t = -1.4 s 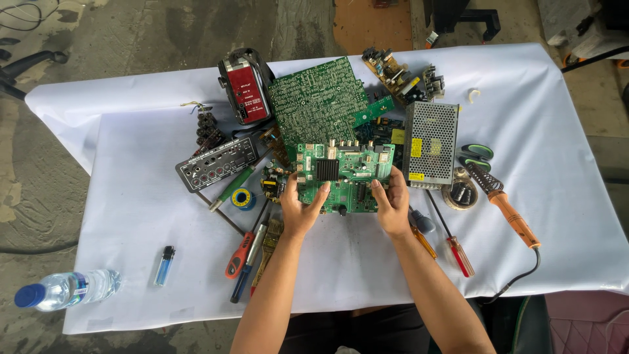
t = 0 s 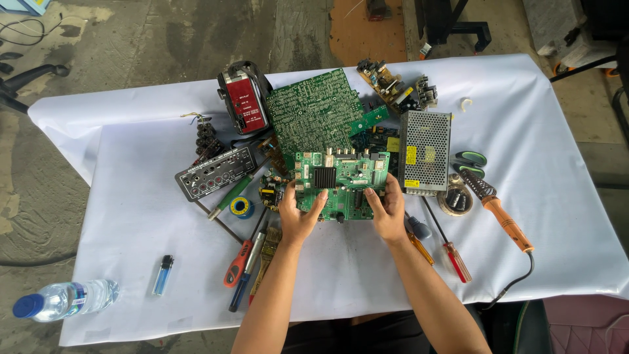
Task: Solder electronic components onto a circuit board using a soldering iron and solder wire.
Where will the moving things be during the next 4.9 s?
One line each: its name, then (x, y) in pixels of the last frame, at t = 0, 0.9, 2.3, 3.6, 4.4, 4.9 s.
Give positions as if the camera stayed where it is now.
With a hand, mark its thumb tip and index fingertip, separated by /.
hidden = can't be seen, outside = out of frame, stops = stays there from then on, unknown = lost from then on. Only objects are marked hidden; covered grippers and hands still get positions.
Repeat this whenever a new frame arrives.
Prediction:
right hand: (368, 189)/(376, 172) (368, 189)/(375, 172) (378, 184)/(375, 177) (381, 184)/(376, 190) stops

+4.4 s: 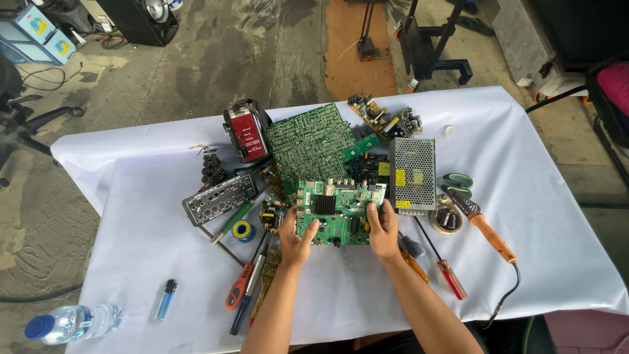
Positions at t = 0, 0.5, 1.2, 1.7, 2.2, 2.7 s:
left hand: (314, 219)/(312, 210) (327, 221)/(314, 208) (321, 216)/(309, 204) stops
right hand: (374, 206)/(367, 212) (375, 206)/(368, 210) (359, 218)/(376, 197) stops

